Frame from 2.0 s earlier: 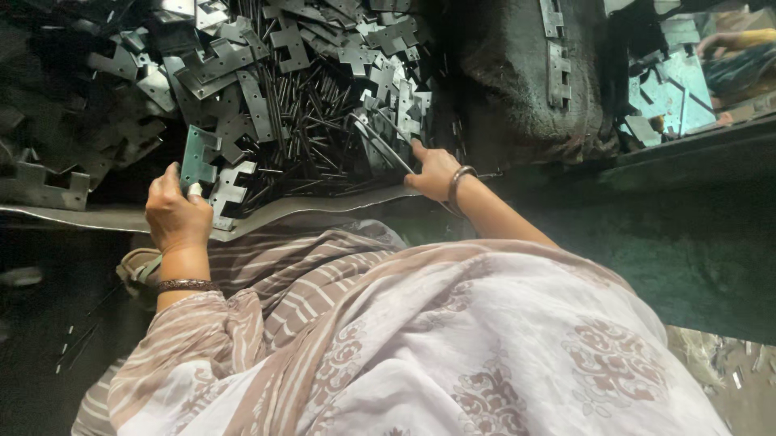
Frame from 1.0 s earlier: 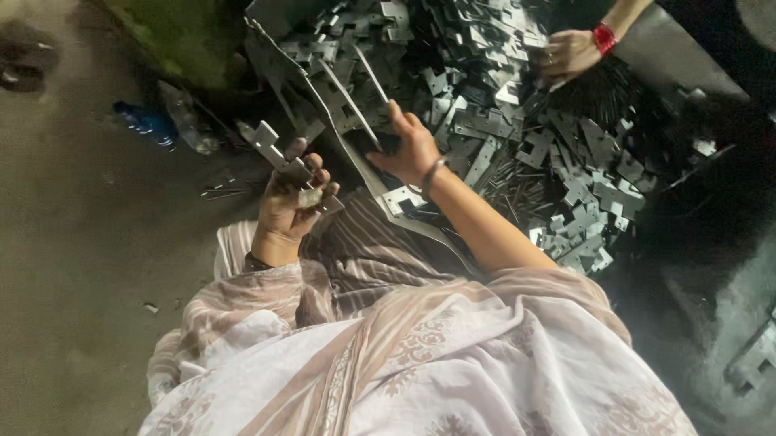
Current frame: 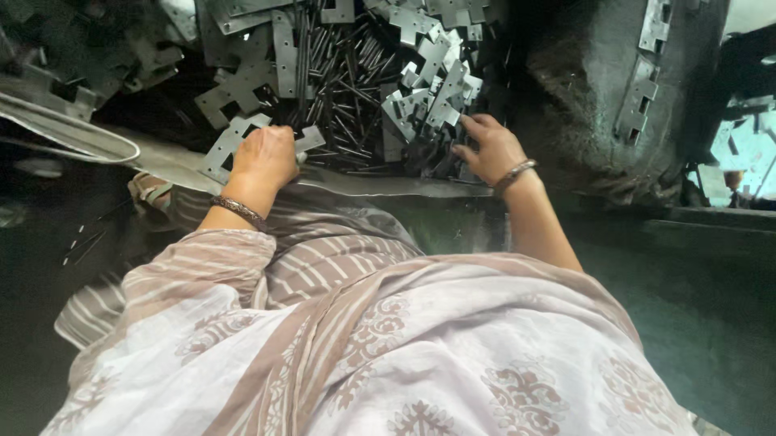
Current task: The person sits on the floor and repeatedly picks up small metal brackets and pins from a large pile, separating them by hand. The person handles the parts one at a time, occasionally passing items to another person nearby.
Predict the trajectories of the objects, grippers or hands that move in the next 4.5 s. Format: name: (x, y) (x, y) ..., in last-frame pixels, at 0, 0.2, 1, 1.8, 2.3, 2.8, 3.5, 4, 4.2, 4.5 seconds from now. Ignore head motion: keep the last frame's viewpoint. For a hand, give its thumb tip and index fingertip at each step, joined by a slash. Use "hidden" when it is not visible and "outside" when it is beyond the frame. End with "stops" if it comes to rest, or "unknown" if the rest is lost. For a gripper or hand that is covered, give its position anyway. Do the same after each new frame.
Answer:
notched hinge plate: (295, 143) (296, 141) (268, 125) (322, 123) (591, 27) (626, 76) stops
notched hinge plate: (451, 94) (451, 94) (445, 99) (338, 122) (594, 23) (628, 75) stops
notched hinge plate: (230, 145) (230, 145) (230, 145) (230, 145) (234, 136) (256, 101) (322, 113) (323, 105) (321, 134) (357, 139)
notched hinge plate: hidden hidden hidden hidden hidden hidden (466, 139) (471, 80) (395, 103) (372, 149)
thin steel pin: hidden hidden hidden hidden hidden hidden hidden (331, 100) (338, 128) (347, 123)
left hand: (284, 156)/(282, 147) (278, 151)/(278, 141) (265, 146)/(272, 127) (307, 115)/(327, 96) (240, 141)/(209, 138) (277, 155)/(251, 146) (336, 141)/(323, 118) (342, 119)/(339, 114) (330, 120)/(337, 100) (369, 118)/(377, 121)
right hand: (457, 150)/(464, 115) (417, 142)/(419, 85) (466, 112)/(460, 88) (369, 157)/(361, 132) (588, 67)/(607, 36) (460, 125)/(465, 98) (478, 146)/(487, 126) (470, 112)/(476, 77) (408, 138)/(410, 101) (386, 165)/(373, 124)

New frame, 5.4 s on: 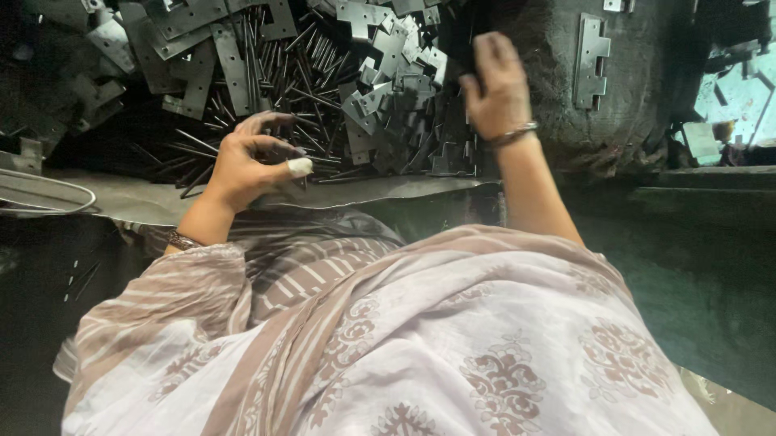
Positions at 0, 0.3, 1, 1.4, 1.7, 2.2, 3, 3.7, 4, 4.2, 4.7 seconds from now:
notched hinge plate: hidden (164, 115) (181, 162) (165, 145) (270, 153) (390, 77) (546, 11) (602, 54) stops
notched hinge plate: hidden hidden (387, 138) (415, 117) (302, 115) (396, 74) (549, 15) (604, 54) stops
notched hinge plate: hidden hidden hidden hidden hidden hidden (180, 127) (217, 122) (192, 131) (215, 140) (287, 149)
notched hinge plate: hidden hidden hidden hidden hidden hidden hidden hidden (404, 99) (401, 80) (310, 156)
thin steel pin: hidden hidden hidden hidden hidden hidden (217, 120) (227, 98) (206, 110) (209, 122) (271, 136)
left hand: (306, 169)/(294, 156) (193, 110)/(183, 89) (182, 164)/(184, 157) (163, 132)/(156, 121) (252, 137)/(275, 108) (254, 100)/(200, 80) (185, 162)/(175, 145) (249, 148)/(245, 116) (239, 144)/(217, 114) (250, 131)/(229, 108) (288, 125)/(308, 123)
right hand: (467, 81)/(483, 38) (413, 106)/(397, 65) (380, 155)/(366, 138) (415, 126)/(404, 109) (340, 143)/(324, 117) (417, 97)/(404, 66) (534, 77)/(560, 33) (382, 126)/(398, 88) (396, 119)/(404, 93) (427, 70)/(430, 55) (327, 168)/(311, 133)

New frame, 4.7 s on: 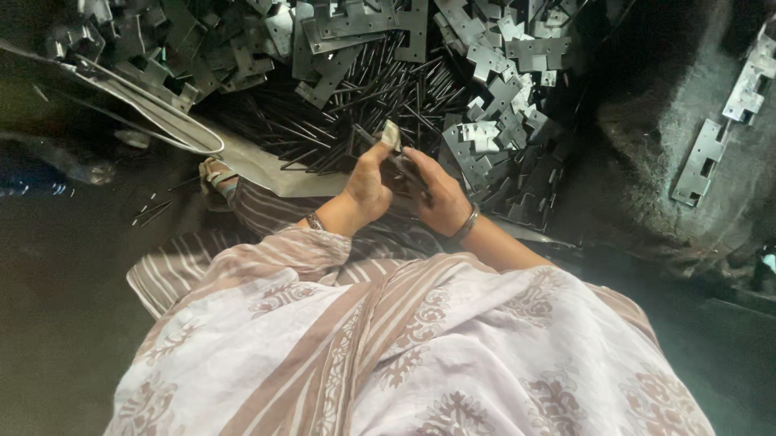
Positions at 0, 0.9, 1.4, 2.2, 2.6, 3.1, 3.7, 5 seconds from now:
notched hinge plate: (386, 157) (725, 170) stops
notched hinge plate: (403, 170) (729, 171) stops
notched hinge plate: hidden (297, 88) (353, 141) (348, 109) (330, 109) (405, 129) outside (733, 176)
notched hinge plate: hidden hidden hidden (491, 151) (499, 103) (414, 135) outside (735, 176)
thin steel pin: hidden hidden (359, 137) (338, 101) (329, 85) (400, 115) hidden hidden
left hand: (388, 138)/(404, 141) (286, 116)/(291, 94) (321, 125)/(323, 112) (353, 103)/(358, 92) (348, 91)/(357, 95) (419, 150)/(416, 135) (298, 75)/(278, 58) (352, 66)/(334, 30)
right hand: (413, 184)/(412, 152) (692, 153)/(734, 132) (473, 157)/(466, 123) (497, 158)/(501, 141) (496, 137)/(509, 125) (420, 164)/(414, 118) (761, 197)/outside (504, 143)/(514, 111)

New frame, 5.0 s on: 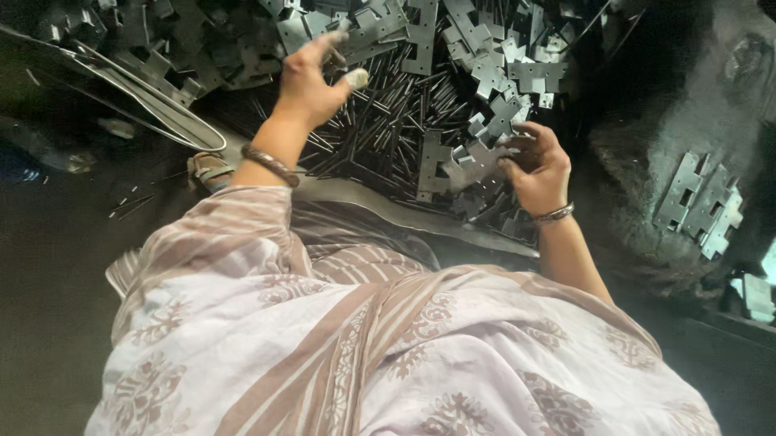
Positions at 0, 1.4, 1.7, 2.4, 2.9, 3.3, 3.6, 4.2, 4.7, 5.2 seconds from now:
notched hinge plate: (333, 55) (422, 100) (486, 137) (612, 138) (701, 185) (694, 214) (694, 214) hidden hidden hidden
notched hinge plate: (481, 161) (436, 96) (490, 135) (615, 137) (703, 186) (696, 214) (696, 214) hidden hidden hidden
notched hinge plate: hidden hidden hidden hidden (354, 102) (377, 166) (260, 114) (342, 136) (362, 150) (491, 143)
notched hinge plate: hidden hidden hidden hidden hidden (481, 160) (464, 180) (494, 176) (465, 141) (498, 143)
thin steel pin: hidden hidden hidden (348, 96) (334, 133) (343, 137) (348, 138) (356, 139) (363, 139) hidden
left hand: (359, 76)/(344, 39) (426, 138)/(421, 118) (356, 86)/(347, 30) (319, 124)/(323, 101) (313, 141)/(312, 118) (339, 122)/(328, 121) (206, 58)/(236, 56) (348, 140)/(351, 124) (358, 125)/(371, 109) (381, 163)/(377, 134)
right hand: (502, 162)/(514, 132) (440, 161)/(441, 113) (503, 169)/(494, 136) (566, 166)/(574, 143) (643, 182)/(656, 174) (456, 171)/(470, 140) (457, 184)/(459, 172) (491, 176)/(496, 164) (454, 154)/(459, 116) (475, 165)/(476, 134)

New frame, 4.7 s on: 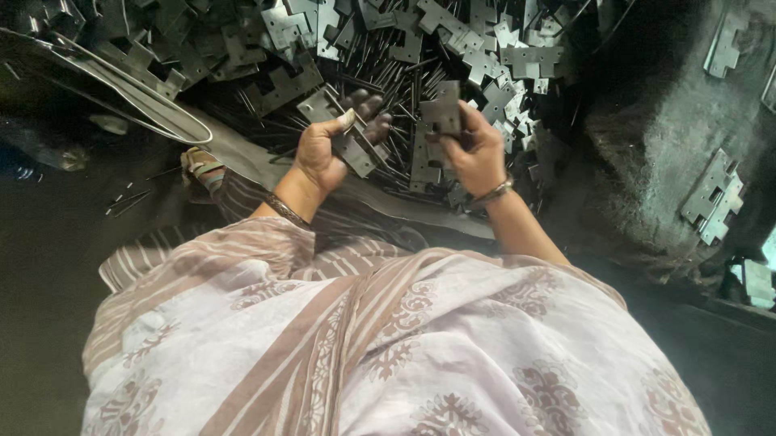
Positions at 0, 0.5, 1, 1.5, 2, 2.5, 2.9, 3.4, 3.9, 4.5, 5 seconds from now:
notched hinge plate: (343, 131) (469, 122) (693, 168) (679, 171) hidden hidden hidden hidden hidden hidden hidden
notched hinge plate: (441, 119) (475, 121) (696, 169) (681, 171) hidden hidden hidden hidden hidden hidden hidden
notched hinge plate: hidden hidden (296, 74) (335, 80) (266, 33) (344, 86) (379, 123) (459, 125) (530, 134) (687, 176) (687, 176)
tarnished notched hinge plate: (424, 163) (424, 163) (424, 163) (423, 157) (476, 157) (510, 151) (457, 103) (465, 125) (537, 133) (690, 177) (690, 177)
notched hinge plate: hidden hidden hidden hidden hidden hidden hidden hidden (288, 59) (374, 168) (351, 132)
left hand: (348, 113)/(361, 97) (373, 150)/(368, 122) (294, 96)/(276, 86) (292, 81)/(308, 58) (301, 50)/outside (362, 91)/(365, 87) (384, 113)/(397, 97) (338, 33)/outside (287, 80)/(275, 67) (361, 174)/(367, 164) (318, 127)/(309, 114)
right hand: (444, 140)/(448, 102) (465, 151)/(466, 120) (647, 178)/(689, 153) (422, 149)/(426, 112) (498, 124)/(480, 120) (516, 136)/(499, 116) (450, 129)/(456, 95) (477, 144)/(476, 106) (535, 161)/(538, 128) (597, 158)/(623, 136) (477, 142)/(497, 112)

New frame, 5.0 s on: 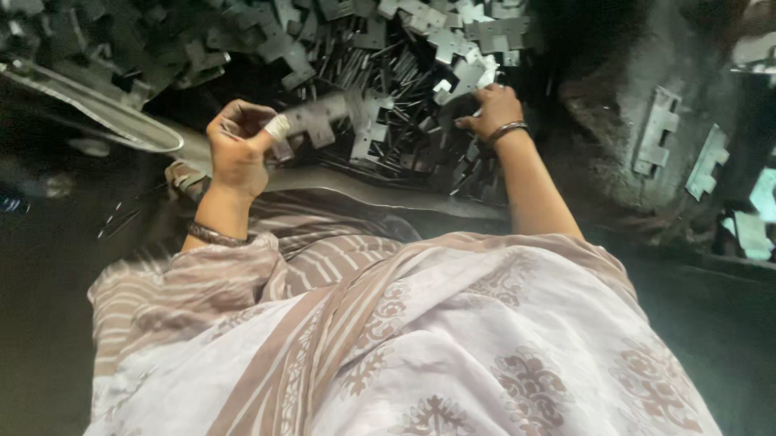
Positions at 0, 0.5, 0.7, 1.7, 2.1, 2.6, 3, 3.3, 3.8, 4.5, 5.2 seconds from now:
notched hinge plate: (315, 121) (282, 102) (310, 133) (259, 134) (330, 145) (703, 115) (658, 129) (658, 129) (658, 129) hidden hidden
notched hinge plate: (461, 109) (448, 138) (432, 127) (462, 118) (339, 147) (705, 116) (661, 129) (661, 129) (661, 129) hidden hidden
notched hinge plate: (370, 127) (370, 127) (370, 127) (370, 127) (370, 127) (370, 127) (388, 155) (341, 133) (229, 59) (283, 100) (408, 104)
notched hinge plate: hidden hidden hidden hidden hidden hidden hidden hidden (446, 127) (468, 91) (414, 102)
thin steel pin: hidden hidden hidden (287, 146) (311, 104) hidden hidden hidden hidden hidden hidden
left hand: (289, 122)/(278, 111) (318, 116)/(294, 101) (320, 135)/(314, 121) (274, 111)/(281, 105) (317, 121)/(349, 121) (368, 158)/(370, 84) (382, 151)/(381, 136) (312, 117)/(322, 123) (261, 69)/(247, 45) (309, 131)/(311, 108) (361, 101)/(345, 74)
right hand: (454, 124)/(471, 92) (469, 135)/(469, 123) (476, 123)/(476, 113) (473, 112)/(468, 94) (345, 169)/(331, 111) (684, 129)/(734, 85) (485, 108)/(472, 82) (451, 107)/(437, 105) (460, 131)/(463, 96) (479, 117)/(487, 82) (433, 123)/(432, 87)

